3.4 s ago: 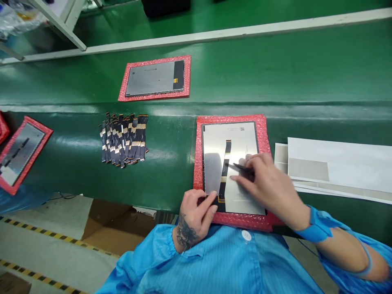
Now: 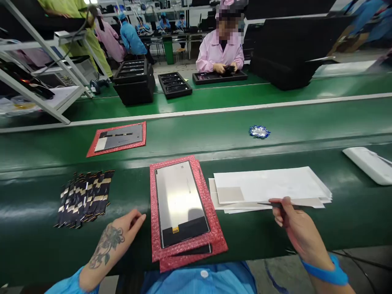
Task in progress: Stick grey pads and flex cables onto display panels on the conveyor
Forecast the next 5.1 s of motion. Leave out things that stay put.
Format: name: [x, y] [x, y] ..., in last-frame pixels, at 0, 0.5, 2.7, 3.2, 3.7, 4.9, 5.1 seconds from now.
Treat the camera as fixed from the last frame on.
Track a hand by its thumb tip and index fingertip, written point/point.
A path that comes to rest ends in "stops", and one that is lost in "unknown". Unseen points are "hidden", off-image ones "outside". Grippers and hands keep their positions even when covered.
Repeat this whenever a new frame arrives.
black tweezers: [277, 204] [270, 192] hidden hidden hidden [231, 228] [231, 227]
white backing sheet: [266, 185] [266, 185] [109, 214] outside outside hidden hidden
grey adhesive pad: [230, 194] [230, 194] hidden hidden [194, 237] [193, 227] [193, 227]
left hand: [154, 216]/[148, 226] [239, 213]/[249, 190] [102, 203]/[103, 210] [92, 284]/outside [169, 236]/[170, 247] [179, 231]/[178, 242] [179, 231]/[178, 241]
right hand: [277, 196]/[268, 201] [261, 190]/[260, 192] unknown

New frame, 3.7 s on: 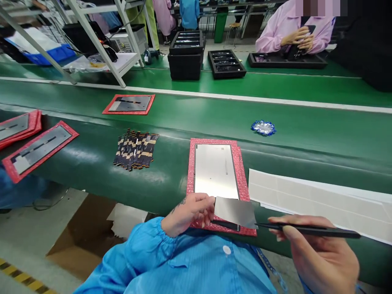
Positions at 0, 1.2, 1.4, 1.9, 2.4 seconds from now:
grey adhesive pad: [235, 212] [224, 204] stops

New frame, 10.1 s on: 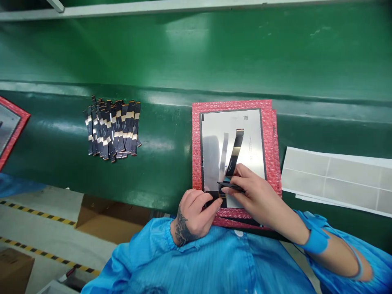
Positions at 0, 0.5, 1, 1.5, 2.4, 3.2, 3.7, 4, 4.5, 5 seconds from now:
display panel on red bubble wrap: [233, 157] [233, 157] [233, 157] [233, 157] [233, 161] [218, 22] hidden hidden hidden hidden
black tweezers: [233, 187] [232, 187] [232, 188] [230, 188] [273, 196] [386, 222] outside outside outside outside
grey adhesive pad: hidden hidden hidden hidden [245, 198] outside outside stops
black flex cable: [235, 155] [237, 157] [235, 156] [235, 156] [221, 162] hidden hidden hidden hidden hidden
left hand: [215, 205]/[221, 200] [215, 204]/[221, 199] [215, 204]/[221, 201] [219, 206]/[224, 201] [202, 191]/[192, 167] [145, 16]/[136, 10] unknown
right hand: [226, 185]/[232, 195] [226, 185]/[228, 196] [227, 185]/[228, 196] [227, 186]/[227, 196] [275, 196]/[268, 182] unknown

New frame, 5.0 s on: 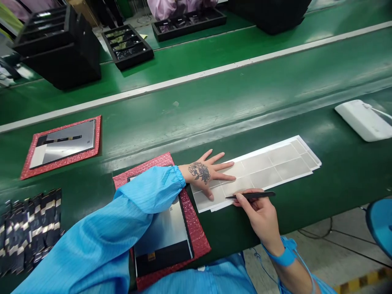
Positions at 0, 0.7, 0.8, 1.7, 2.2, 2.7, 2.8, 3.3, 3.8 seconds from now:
black tweezers: [251, 195] [252, 196] [254, 220] outside [213, 260] [218, 259] stops
grey adhesive pad: [210, 200] [210, 197] [215, 198] [159, 276] [173, 247] [176, 245] stops
left hand: [212, 202]/[235, 179] [221, 180]/[235, 180] [220, 179]/[235, 180] [133, 279]/[143, 275] [150, 258]/[147, 269] [154, 258]/[154, 270] stops
right hand: [237, 193]/[240, 193] [235, 197]/[239, 197] [232, 217]/[235, 217] outside [195, 260]/[205, 249] [201, 255]/[204, 249] stops

